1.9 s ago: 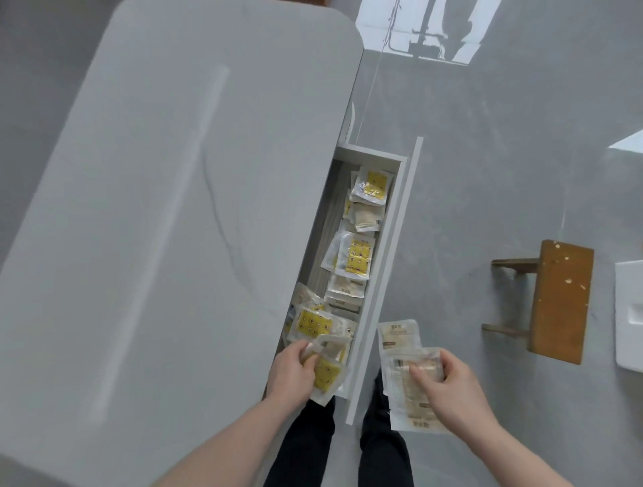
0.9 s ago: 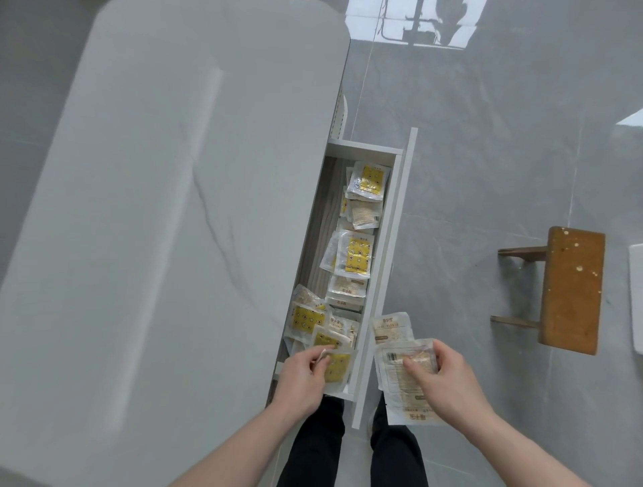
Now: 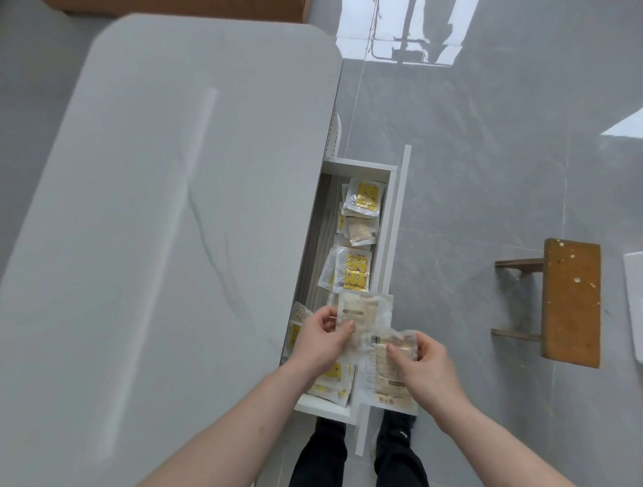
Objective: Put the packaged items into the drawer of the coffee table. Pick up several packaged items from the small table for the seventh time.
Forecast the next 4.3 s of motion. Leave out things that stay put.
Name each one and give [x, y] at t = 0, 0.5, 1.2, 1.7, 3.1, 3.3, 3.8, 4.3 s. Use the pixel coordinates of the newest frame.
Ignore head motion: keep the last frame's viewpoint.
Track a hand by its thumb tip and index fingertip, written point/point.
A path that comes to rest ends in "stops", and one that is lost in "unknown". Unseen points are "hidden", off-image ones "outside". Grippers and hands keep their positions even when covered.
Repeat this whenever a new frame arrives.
clear beige snack packet: [362, 316] [348, 283] [347, 284] [347, 284] hidden hidden hidden hidden
clear beige snack packet: [391, 370] [396, 328] [363, 200] [363, 200] [363, 200] hidden hidden hidden
left hand: [350, 321]/[350, 317] [330, 289]/[323, 273] [274, 288]/[277, 268] outside/[177, 450] unknown
right hand: [389, 343]/[387, 342] [407, 321]/[409, 304] [365, 274]/[387, 246] outside/[402, 414] unknown

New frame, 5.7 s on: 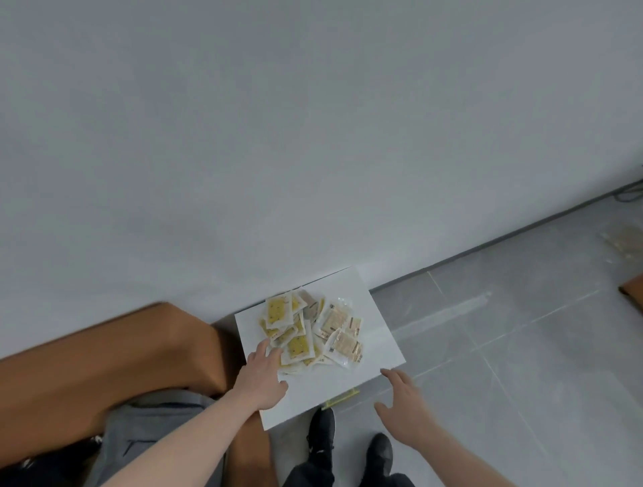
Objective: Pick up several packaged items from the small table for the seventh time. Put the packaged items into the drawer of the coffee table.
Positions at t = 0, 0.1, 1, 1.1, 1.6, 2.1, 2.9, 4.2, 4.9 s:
bunch of snack packets: [278, 310] [278, 310] [284, 312] [282, 314] [284, 318] [278, 318] [342, 371] hidden hidden
bunch of beige snack packets: [344, 347] [344, 347] [345, 351] [343, 350] [334, 320] [338, 320] [427, 434] hidden hidden
left hand: [284, 381]/[280, 347] [287, 359]/[280, 330] [281, 312]/[282, 303] [279, 314]/[278, 305] [285, 320]/[283, 312] [273, 320]/[275, 316] [338, 379]/[342, 374] unknown
right hand: [379, 403]/[384, 370] [369, 382]/[374, 353] [350, 355]/[358, 347] [350, 352]/[356, 345] [339, 323]/[345, 314] [344, 324]/[348, 309] [431, 457]/[428, 436] unknown

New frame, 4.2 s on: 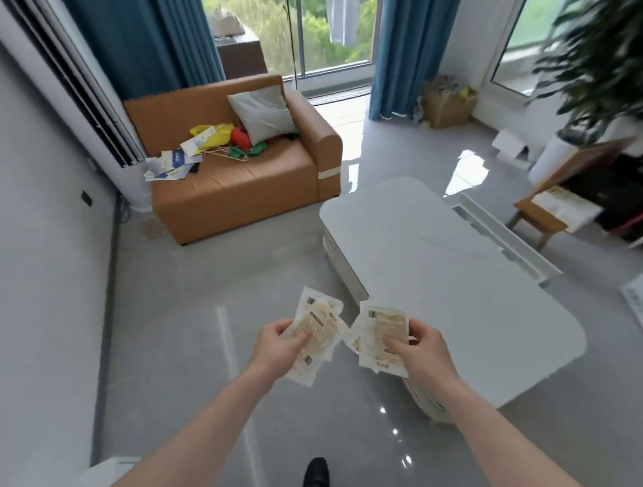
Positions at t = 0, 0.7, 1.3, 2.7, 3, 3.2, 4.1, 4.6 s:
bunch of snack packets: [314, 333] [534, 363] [630, 265] [639, 188] [613, 191] [590, 204] [525, 241] [522, 232]
bunch of beige snack packets: [381, 337] outside outside outside [611, 186] [582, 204] [526, 241] [501, 228]
left hand: [310, 333]/[311, 331] [526, 356]/[524, 356] [630, 259]/[608, 253] [625, 190]/[625, 193] [602, 197]/[605, 199] [581, 211]/[584, 211] [521, 246]/[521, 245] [517, 236]/[517, 236]
right hand: [387, 341]/[383, 329] outside outside outside [614, 184]/[607, 182] [584, 202]/[578, 202] [528, 240]/[522, 240] [514, 229]/[508, 227]

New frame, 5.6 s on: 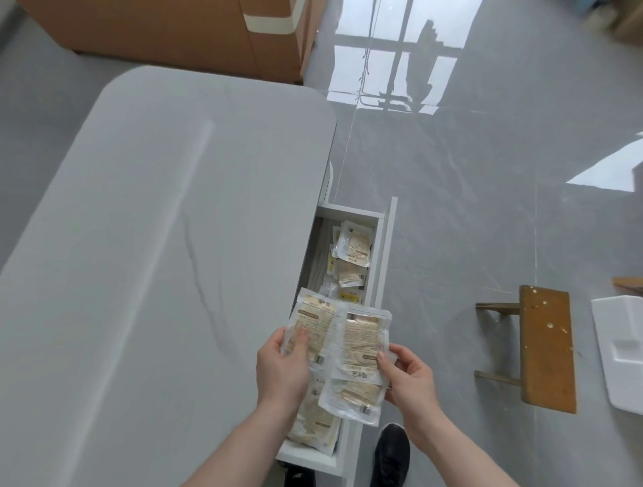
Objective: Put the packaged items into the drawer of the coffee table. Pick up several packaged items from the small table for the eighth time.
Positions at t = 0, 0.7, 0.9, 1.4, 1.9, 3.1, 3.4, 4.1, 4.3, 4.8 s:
bunch of snack packets: [360, 343] [379, 341] [354, 361] [338, 326] [338, 327] [338, 327] [338, 327] [338, 327] [338, 327] hidden
clear beige snack packet: [311, 327] [343, 307] [343, 307] hidden hidden hidden hidden hidden hidden hidden
clear beige snack packet: [354, 398] [377, 391] [366, 414] [376, 424] [321, 401] [321, 401] [321, 401] [321, 401] hidden hidden
left hand: [305, 326]/[308, 330] [367, 316]/[359, 319] [340, 364]/[337, 363] [324, 335]/[308, 320] [244, 414]/[250, 398] unknown
right hand: [379, 356]/[374, 351] [398, 347]/[396, 343] [373, 370]/[376, 365] [382, 394]/[383, 391] [338, 419]/[354, 383] unknown

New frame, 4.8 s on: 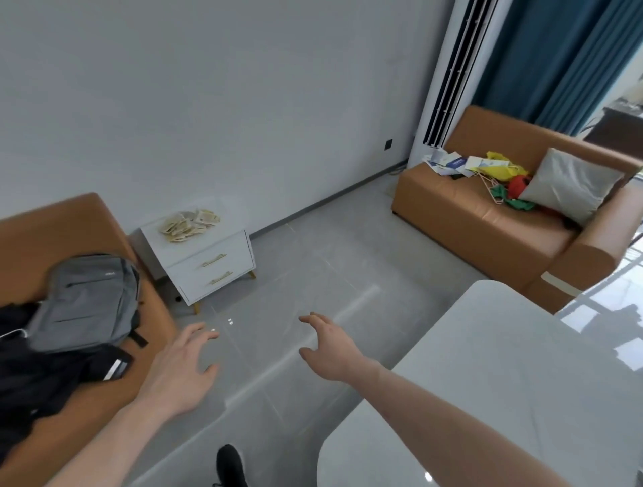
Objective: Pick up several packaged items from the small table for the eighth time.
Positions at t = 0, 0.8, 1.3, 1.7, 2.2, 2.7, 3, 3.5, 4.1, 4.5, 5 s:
bunch of yellow and beige snack packets: hidden hidden [174, 230] [174, 230] [174, 230] [174, 230] [176, 228] [176, 223] [157, 203] [162, 184] [202, 180]
bunch of beige snack packets: hidden [207, 216] [207, 216] [207, 216] [207, 216] [205, 216] [206, 217] [206, 217] [204, 198] [200, 177] [231, 183]
left hand: [216, 366]/[216, 337] [187, 226]/[190, 214] [163, 206]/[161, 199] [158, 200]/[157, 194] [174, 221]/[170, 210] [178, 229]/[172, 216] [176, 228]/[172, 216] [172, 222]/[172, 215] [149, 197]/[152, 194] [153, 175]/[158, 175] [192, 170]/[199, 169]
right hand: [305, 348]/[304, 317] [245, 222]/[250, 209] [219, 189]/[221, 181] [206, 190]/[211, 186] [208, 208]/[213, 202] [208, 219]/[213, 212] [208, 220]/[213, 214] [212, 219]/[213, 215] [209, 202]/[208, 200] [205, 182]/[202, 181] [236, 189]/[234, 188]

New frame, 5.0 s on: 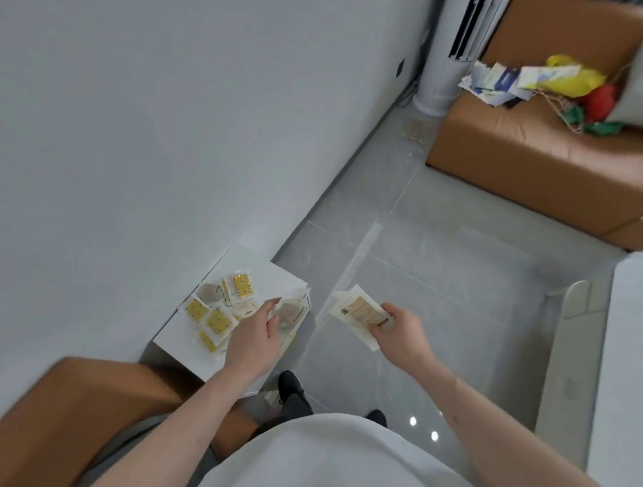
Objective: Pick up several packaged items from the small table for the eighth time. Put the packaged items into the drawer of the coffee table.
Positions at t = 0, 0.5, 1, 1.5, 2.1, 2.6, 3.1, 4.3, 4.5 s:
bunch of yellow and beige snack packets: [290, 313] [371, 326] [455, 401] outside outside outside outside outside outside
bunch of beige snack packets: [361, 314] [458, 361] [561, 478] outside outside hidden hidden outside outside
left hand: [275, 314]/[277, 296] [357, 324]/[366, 324] [443, 391]/[448, 401] outside outside outside outside outside outside
right hand: [378, 326]/[373, 324] [471, 378]/[465, 370] outside/[570, 485] outside outside unknown

